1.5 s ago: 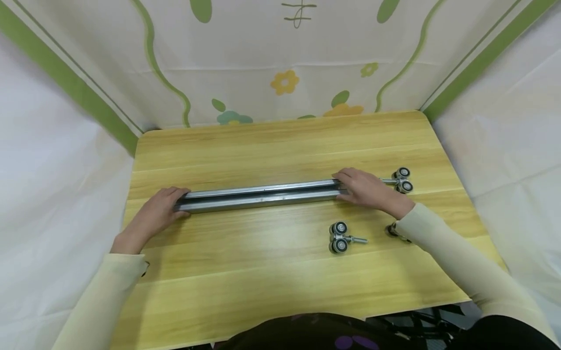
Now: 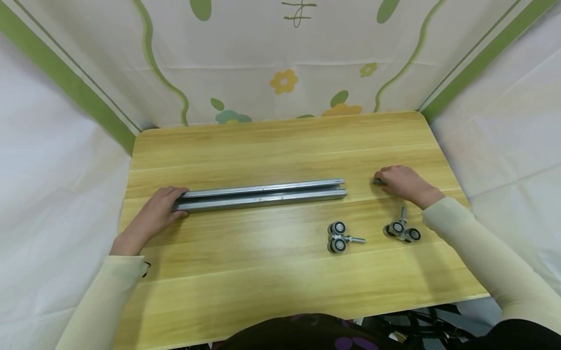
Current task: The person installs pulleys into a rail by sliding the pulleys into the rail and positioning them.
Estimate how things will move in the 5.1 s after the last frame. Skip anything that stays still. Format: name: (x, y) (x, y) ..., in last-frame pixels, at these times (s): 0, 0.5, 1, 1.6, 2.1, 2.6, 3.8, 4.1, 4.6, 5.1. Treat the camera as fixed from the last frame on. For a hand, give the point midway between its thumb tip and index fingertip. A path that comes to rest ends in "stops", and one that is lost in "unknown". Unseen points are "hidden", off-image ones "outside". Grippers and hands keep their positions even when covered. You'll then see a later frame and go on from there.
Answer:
metal four-wheel pulley with bolt: (379, 181) (377, 180) (387, 180) (383, 177) (384, 177) (383, 177) (373, 183) (369, 185) (363, 187) (357, 188)
right hand: (383, 185) (383, 182) (387, 177) (391, 170) (389, 170) (389, 170) (380, 180) (376, 183) (370, 185) (363, 185)

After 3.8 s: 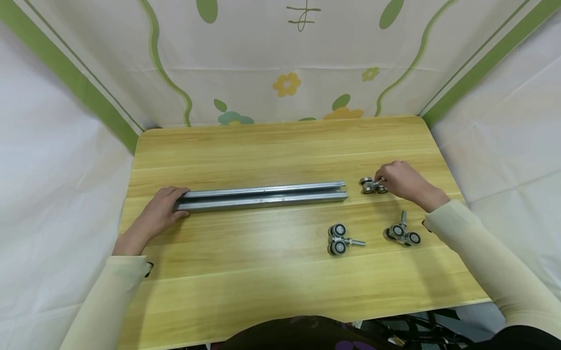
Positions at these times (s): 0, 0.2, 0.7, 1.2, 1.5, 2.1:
metal four-wheel pulley with bolt: (373, 186) (370, 188) (364, 189) (357, 191) (355, 191) hidden
right hand: (381, 183) (377, 186) (371, 188) (364, 188) (360, 189) unknown

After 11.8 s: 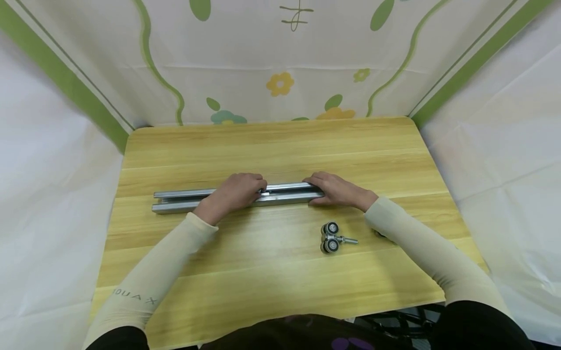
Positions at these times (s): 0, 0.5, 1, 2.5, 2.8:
metal four-wheel pulley with bolt: (262, 193) (258, 193) (250, 193) (215, 195) (206, 196)
left hand: (260, 194) (254, 194) (245, 195) (213, 198) (204, 198)

